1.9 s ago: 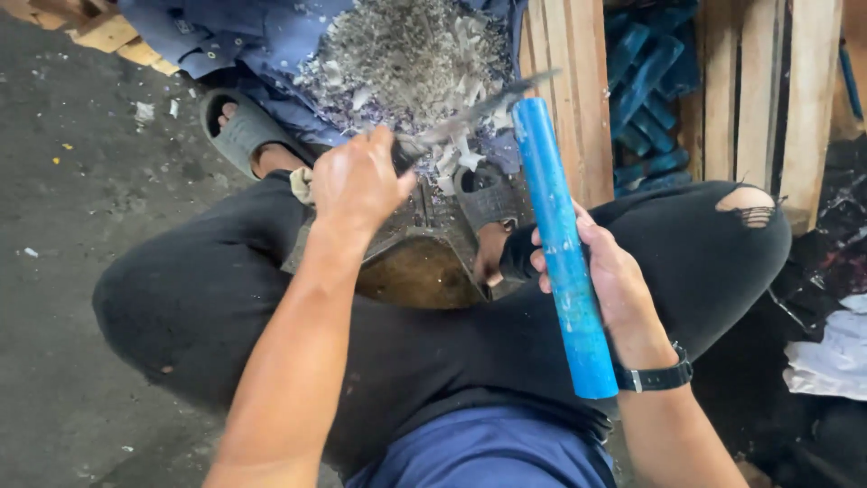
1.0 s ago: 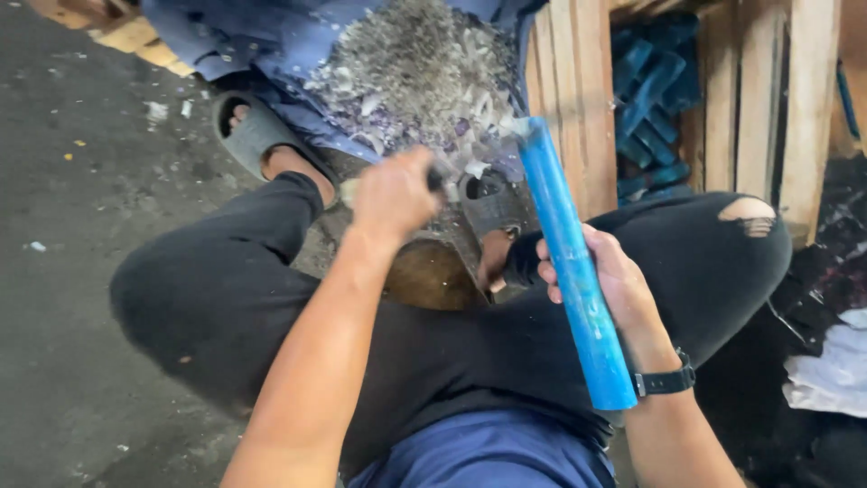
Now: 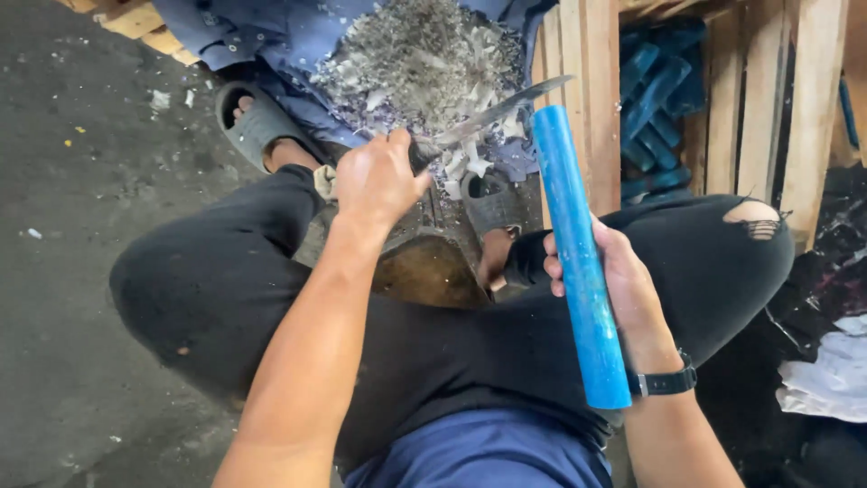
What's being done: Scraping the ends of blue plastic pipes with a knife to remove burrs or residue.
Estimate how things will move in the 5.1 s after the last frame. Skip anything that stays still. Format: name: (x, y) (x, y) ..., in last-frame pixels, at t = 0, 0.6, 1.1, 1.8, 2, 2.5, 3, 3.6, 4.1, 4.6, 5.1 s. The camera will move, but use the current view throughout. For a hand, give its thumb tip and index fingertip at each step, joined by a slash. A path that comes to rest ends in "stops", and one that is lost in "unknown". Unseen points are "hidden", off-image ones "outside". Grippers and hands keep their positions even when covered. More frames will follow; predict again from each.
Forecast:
long knife with dark handle: (467, 127) (570, 220) (516, 169) (580, 251) (514, 147) (517, 145) (564, 202) (586, 259) (558, 201) (570, 212) (509, 136)
left hand: (429, 174)/(402, 156) (490, 223)/(471, 204) (454, 186)/(454, 186) (493, 253)/(482, 215) (455, 192)/(432, 177) (458, 194)/(437, 173) (489, 224)/(467, 196) (498, 233)/(495, 225) (479, 214)/(467, 200) (484, 221)/(476, 212) (459, 184)/(437, 170)
right hand: (589, 222)/(553, 215) (589, 217)/(547, 234) (587, 225)/(550, 234) (593, 224)/(563, 221) (590, 223)/(560, 217) (592, 222)/(565, 199) (595, 217)/(560, 207) (585, 213)/(553, 229) (579, 212)/(543, 232) (585, 218)/(547, 241) (586, 216)/(554, 200)

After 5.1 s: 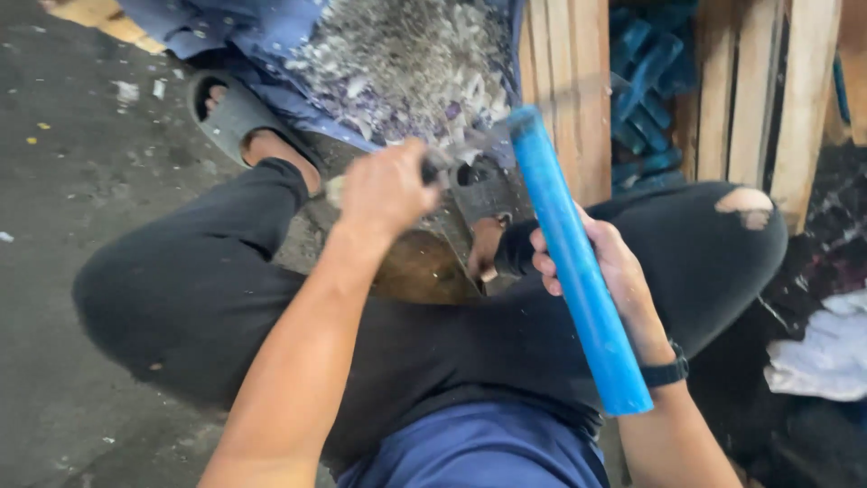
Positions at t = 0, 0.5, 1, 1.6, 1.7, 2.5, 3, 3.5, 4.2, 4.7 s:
long knife with dark handle: (494, 133) (377, 122) (402, 95) (438, 99) (443, 105) (458, 141) (498, 108) (526, 90) (484, 160) (455, 138)
slim blue plastic pipe: (578, 262) (557, 180) outside outside stops
wide blue plastic pipe with white residue: hidden hidden hidden (613, 99) (613, 99) (583, 93) outside (579, 266) (599, 319) (588, 316)
left hand: (443, 184)/(421, 169) (399, 131)/(365, 133) (421, 99)/(386, 115) (455, 127)/(416, 131) (458, 131)/(420, 136) (445, 165)/(432, 175) (484, 156)/(444, 149) (479, 188)/(456, 152) (455, 220)/(434, 192) (440, 202)/(417, 181)
right hand: (573, 218)/(541, 200) (575, 131)/(542, 120) outside (714, 62)/(689, 80) (676, 110)/(660, 123) (584, 144)/(581, 136) (775, 103)/(738, 77) (568, 151)/(541, 192) (582, 219)/(537, 238) (574, 223)/(542, 220)

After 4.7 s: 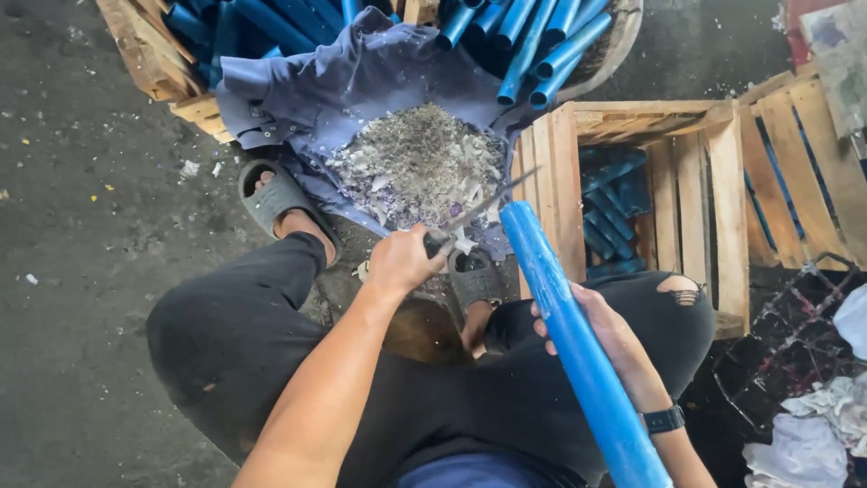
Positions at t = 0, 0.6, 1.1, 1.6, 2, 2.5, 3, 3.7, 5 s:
long knife with dark handle: (471, 214) (476, 213) (504, 247) (554, 288) (568, 322) (566, 319) (572, 329) (563, 311) (484, 207)
wide blue plastic pipe with white residue: (578, 350) (578, 347) (582, 344) (584, 342) (575, 337) stops
left hand: (457, 261)/(437, 245) (456, 259)/(432, 246) (465, 268)/(451, 260) (478, 285)/(478, 277) (493, 299)/(490, 284) (496, 316)/(479, 285) (488, 323)/(488, 287) (483, 324)/(481, 292) (448, 259)/(429, 241)
right hand: (565, 279)/(538, 280) (571, 288)/(543, 274) (574, 285)/(542, 280) (574, 277)/(540, 298) (566, 285)/(539, 286) (572, 282)/(540, 288) (561, 283)/(537, 289) (568, 279)/(537, 289) (568, 275)/(529, 293)

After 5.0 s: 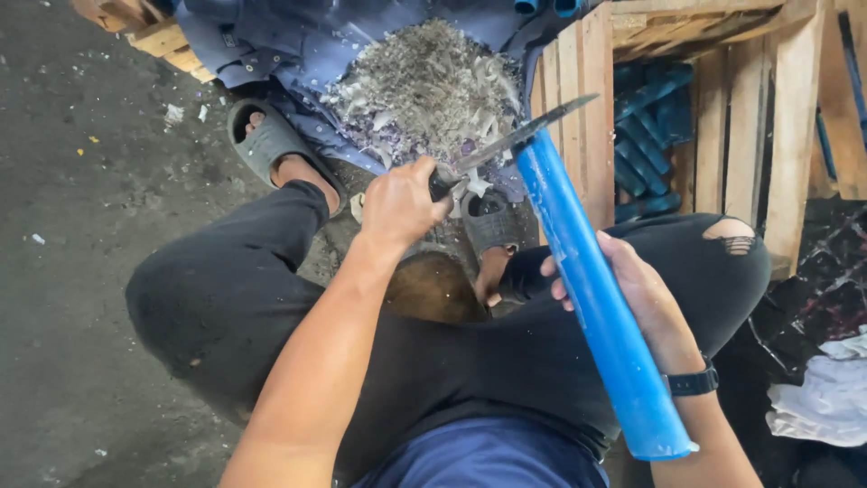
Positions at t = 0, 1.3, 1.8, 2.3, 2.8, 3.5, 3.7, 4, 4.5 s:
long knife with dark handle: (499, 145) (511, 172) (546, 203) (560, 227) (590, 274) (600, 301) (526, 189) (495, 152) (612, 319)
wide blue plastic pipe with white residue: (597, 296) (596, 292) (603, 287) (591, 281) (596, 281) stops
left hand: (457, 207)/(436, 187) (469, 220)/(452, 201) (487, 238)/(475, 216) (488, 259)/(474, 227) (512, 284)/(495, 243) (502, 295)/(508, 254) (475, 230)/(458, 204) (468, 211)/(441, 196) (509, 314)/(512, 270)
right hand: (597, 223)/(551, 244) (591, 236)/(563, 219) (594, 228)/(559, 231) (582, 218)/(551, 238) (596, 226)/(561, 222) (600, 222)/(560, 233) (600, 221)/(559, 234) (607, 226)/(566, 240) (610, 221)/(571, 243)

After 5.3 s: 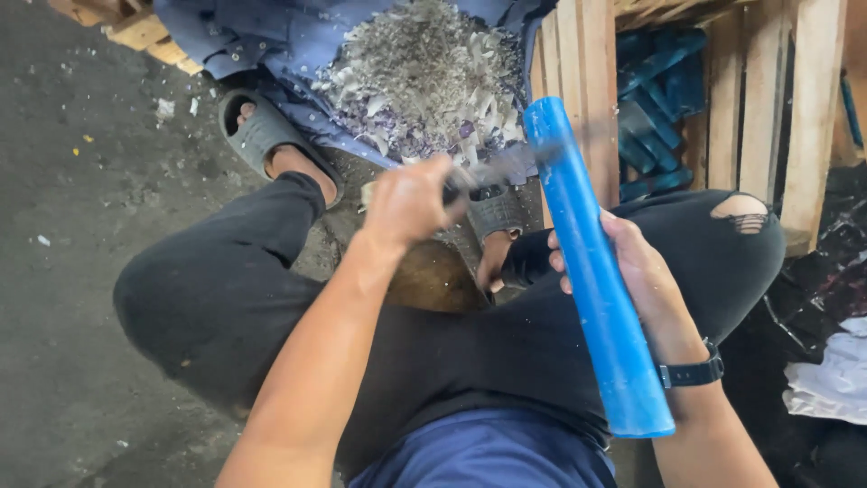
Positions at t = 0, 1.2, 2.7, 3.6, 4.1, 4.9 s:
long knife with dark handle: (512, 163) (484, 141) (568, 215) (567, 198) (583, 222) (483, 134)
wide blue plastic pipe with white residue: (595, 268) (609, 274) (600, 263) (598, 262) (599, 252) (598, 264)
left hand: (468, 209)/(447, 185) (462, 197)/(436, 182) (492, 248)/(478, 213) (491, 238)/(481, 206) (498, 268)/(485, 226) (457, 192)/(427, 177)
right hand: (599, 212)/(555, 207) (607, 213)/(558, 220) (603, 208)/(567, 214) (607, 204)/(567, 221) (615, 201)/(572, 217) (605, 207)/(559, 214)

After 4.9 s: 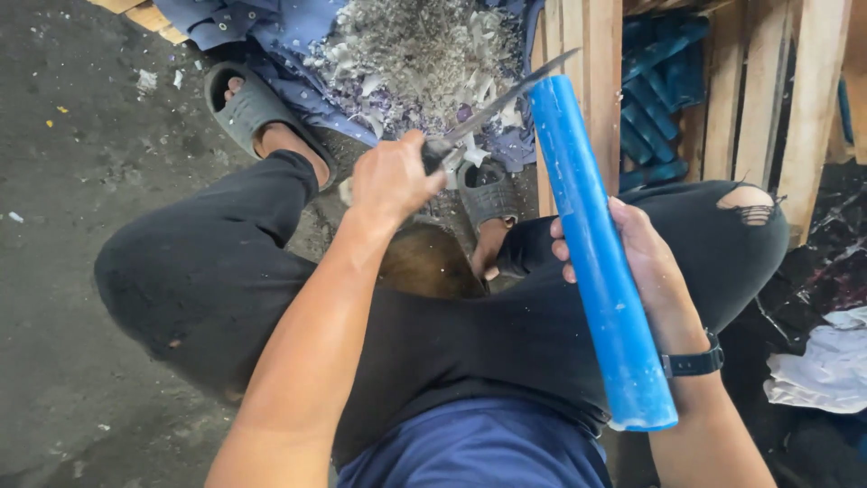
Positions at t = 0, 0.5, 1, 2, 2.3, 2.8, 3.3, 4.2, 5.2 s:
long knife with dark handle: (484, 117) (521, 133) (491, 125) (499, 130) (583, 236) (503, 128) (559, 183) (491, 134) (564, 195)
left hand: (455, 177)/(423, 160) (464, 184)/(441, 163) (454, 181)/(428, 161) (466, 191)/(438, 171) (486, 250)/(473, 210) (467, 184)/(436, 164) (475, 215)/(455, 183) (456, 187)/(434, 163) (476, 231)/(459, 194)
right hand: (608, 195)/(560, 202) (608, 198)/(561, 194) (610, 195)/(560, 203) (609, 199)/(569, 178) (600, 201)/(562, 193) (607, 195)/(561, 186) (608, 195)/(572, 178) (608, 198)/(570, 178) (605, 197)/(558, 191)

